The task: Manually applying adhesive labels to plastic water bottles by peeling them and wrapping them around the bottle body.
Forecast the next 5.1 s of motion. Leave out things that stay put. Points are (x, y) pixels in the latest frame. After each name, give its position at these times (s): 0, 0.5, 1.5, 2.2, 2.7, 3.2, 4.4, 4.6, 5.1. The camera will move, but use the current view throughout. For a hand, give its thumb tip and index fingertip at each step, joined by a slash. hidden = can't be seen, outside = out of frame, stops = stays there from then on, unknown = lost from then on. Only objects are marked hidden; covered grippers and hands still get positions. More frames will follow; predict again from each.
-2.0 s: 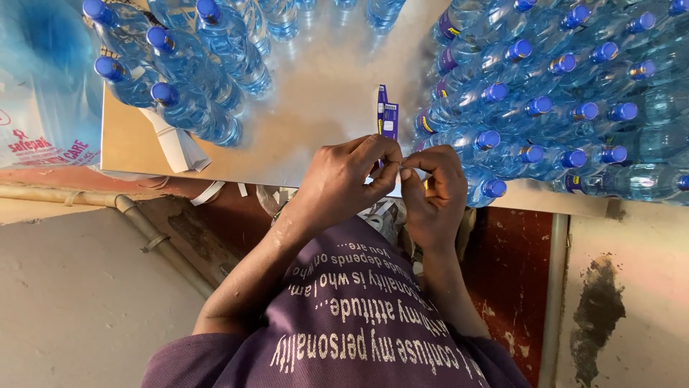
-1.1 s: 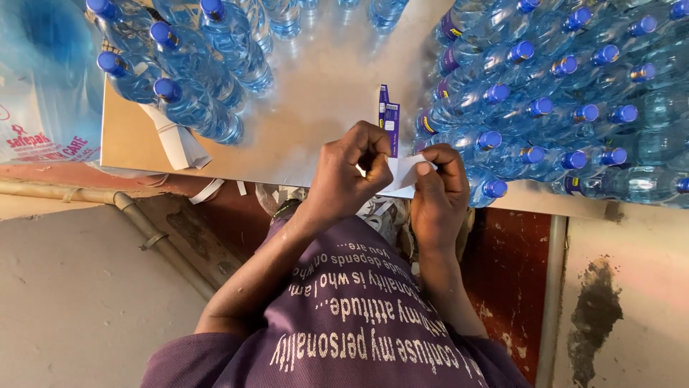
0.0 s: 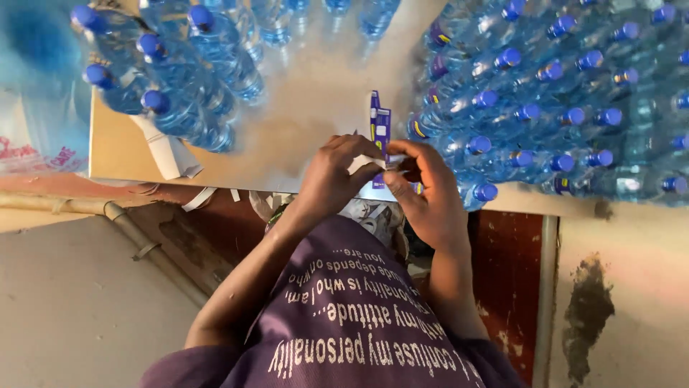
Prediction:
purple adhesive label: (371, 165) (383, 187) (371, 167) (326, 143) (316, 155) (233, 143) (331, 166) (333, 159) (382, 138)
white backing paper strip: hidden hidden hidden (372, 171) (322, 200) (342, 230) hidden hidden hidden
left hand: (384, 168)/(382, 156) (377, 198)/(379, 145) (376, 157)/(381, 147) (273, 121)/(272, 115) (290, 128)/(287, 115) (194, 128)/(182, 128) (319, 150)/(311, 150) (308, 144)/(304, 148) (296, 64)/(276, 51)
right hand: (389, 167)/(392, 138) (402, 152)/(398, 150) (399, 157)/(385, 149) (412, 179)/(402, 189) (323, 203)/(330, 130) (357, 241)/(361, 237) (357, 181)/(363, 166) (374, 164)/(376, 157) (443, 163)/(445, 161)

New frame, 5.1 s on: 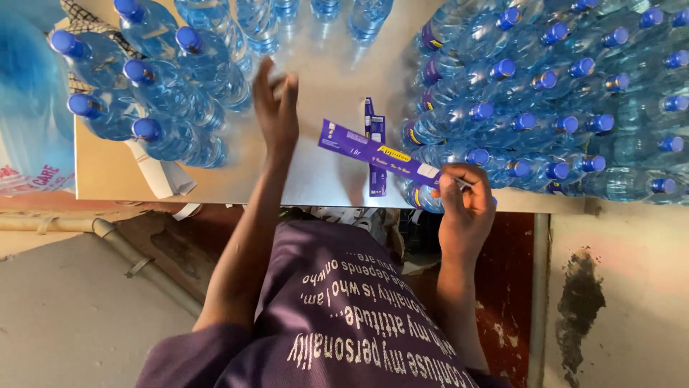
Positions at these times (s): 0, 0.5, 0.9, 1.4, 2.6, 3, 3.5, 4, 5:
purple adhesive label: (382, 155) (377, 208) (340, 165) (313, 173) (312, 184) (308, 189) (299, 194) (288, 191) (339, 191)
clear water bottle with blue cap: (257, 24) (295, 96) (319, 142) (316, 145) (316, 145) (314, 154) (299, 158) (296, 163) (379, 142)
right hand: (444, 180)/(446, 176) (436, 219)/(437, 219) (385, 170)/(385, 174) (345, 169)/(345, 170) (343, 175)/(342, 182) (334, 176)/(332, 179) (322, 172)/(315, 179) (330, 159)/(320, 169) (430, 138)/(372, 116)

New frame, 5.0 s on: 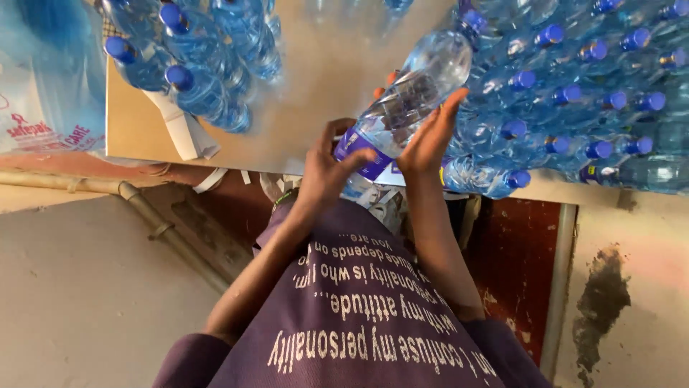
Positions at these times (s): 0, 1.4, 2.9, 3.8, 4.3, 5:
purple adhesive label: (364, 154) (405, 229) hidden hidden hidden hidden
purple adhesive label: (402, 130) (402, 130) (405, 126) (399, 151) (410, 179) (413, 185)
clear water bottle with blue cap: (409, 102) (490, 231) hidden hidden hidden hidden
left hand: (375, 155)/(355, 130) (387, 179)/(387, 183) (375, 158)/(374, 153) (406, 122)/(404, 122) (417, 154)/(403, 135) (423, 151)/(422, 145)
right hand: (463, 101)/(402, 78) (476, 246)/(465, 209) (407, 161)/(404, 165) (429, 170)/(421, 159) (441, 170)/(437, 165) (456, 160)/(449, 163)

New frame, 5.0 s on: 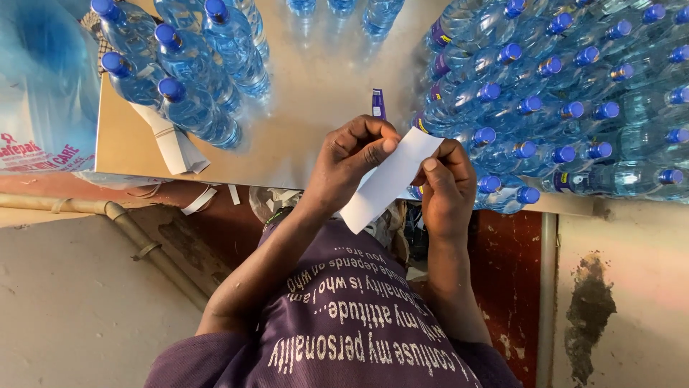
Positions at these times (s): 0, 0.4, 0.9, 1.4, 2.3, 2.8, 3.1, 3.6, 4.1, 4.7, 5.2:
purple adhesive label: (390, 179) (408, 170) (384, 143) (382, 136) (372, 149) (398, 136) (523, 82) (354, 130) (338, 153) (310, 179) (308, 172)
clear water bottle with blue cap: (201, 114) (201, 114) (201, 114) (201, 114) (201, 114) (201, 114) (201, 114) (209, 118) (326, 131) stops
white backing paper strip: hidden hidden hidden hidden hidden (320, 128) (247, 184) hidden hidden hidden hidden
left hand: (396, 145)/(396, 141) (413, 160)/(413, 164) (366, 125)/(369, 127) (340, 112)/(341, 114) (394, 148)/(384, 127) (259, 96)/(273, 109) (290, 168)/(288, 173) (238, 118)/(183, 125) (335, 152)/(316, 140) (300, 166)/(297, 163) (299, 158)/(297, 158)
right hand: (429, 158)/(424, 163) (426, 149)/(423, 154) (424, 149)/(428, 145) (418, 160)/(416, 160) (389, 139)/(391, 136) (452, 133)/(432, 135) (559, 143)/(539, 135) (401, 169)/(400, 157) (378, 170)/(384, 156) (344, 184)/(347, 186) (344, 167)/(342, 178)

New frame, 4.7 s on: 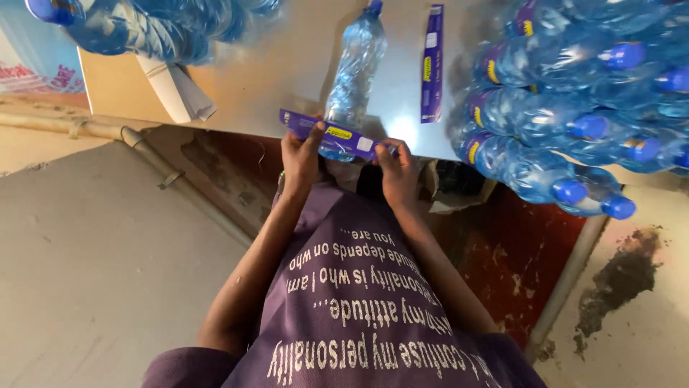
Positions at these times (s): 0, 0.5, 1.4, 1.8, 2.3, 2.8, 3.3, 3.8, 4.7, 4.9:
purple adhesive label: (336, 135) (334, 127) (336, 125) (329, 133) (320, 139) (315, 137) (341, 151) (364, 160) hidden hidden
clear water bottle with blue cap: (353, 81) (353, 81) (356, 84) (344, 92) (332, 97) (339, 97) (361, 102) (417, 97) outside outside
left hand: (324, 124)/(321, 116) (323, 113)/(321, 109) (326, 111)/(325, 110) (309, 122)/(312, 127) (296, 141)/(307, 142) (300, 126)/(303, 136) (318, 125)/(319, 130) (384, 184)/(344, 122) (505, 28)/outside outside
right hand: (377, 146)/(380, 146) (378, 125)/(375, 135) (372, 121)/(368, 129) (361, 117)/(356, 121) (358, 126)/(341, 124) (351, 95)/(352, 85) (395, 69)/(355, 58) (398, 123)/(417, 74) (446, 166)/(463, 142) (424, 140)/(448, 121)

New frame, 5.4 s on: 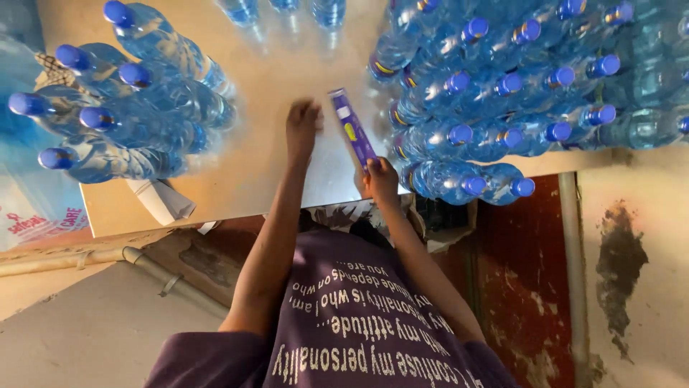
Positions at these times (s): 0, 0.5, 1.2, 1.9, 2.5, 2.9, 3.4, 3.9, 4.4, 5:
purple adhesive label: (353, 129) (342, 145) (367, 206) (366, 213) (374, 223) (379, 190) (365, 179) (351, 197) (352, 207) (352, 186)
left hand: (317, 104)/(320, 100) (335, 115)/(337, 114) (370, 179)/(370, 170) (374, 184)/(374, 181) (379, 181)/(382, 186) (380, 182)/(373, 184) (313, 157)/(316, 160) (338, 164)/(336, 157) (375, 200)/(365, 177) (300, 168)/(306, 165)
right hand: (367, 159)/(366, 166) (378, 162)/(375, 159) (408, 166)/(406, 167) (409, 180)/(405, 164) (400, 184)/(400, 173) (383, 184)/(416, 149) (415, 188)/(432, 164) (401, 201)/(398, 170) (370, 192)/(373, 183) (404, 165)/(399, 155)

